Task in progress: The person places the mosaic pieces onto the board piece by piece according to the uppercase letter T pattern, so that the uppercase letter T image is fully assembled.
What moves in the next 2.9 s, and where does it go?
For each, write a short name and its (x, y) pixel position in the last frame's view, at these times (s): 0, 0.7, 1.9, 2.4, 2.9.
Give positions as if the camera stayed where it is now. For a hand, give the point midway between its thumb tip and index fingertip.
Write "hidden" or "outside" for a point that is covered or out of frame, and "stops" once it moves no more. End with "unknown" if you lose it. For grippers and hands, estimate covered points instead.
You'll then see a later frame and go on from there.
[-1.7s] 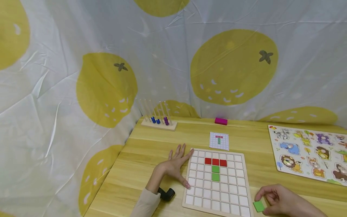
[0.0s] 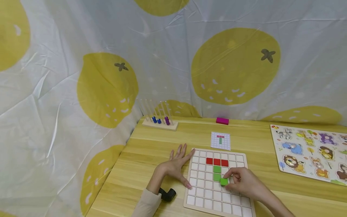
green square mosaic tile: (224, 181) (222, 182) (217, 185) stops
right hand: (221, 185) (218, 186) (212, 187) stops

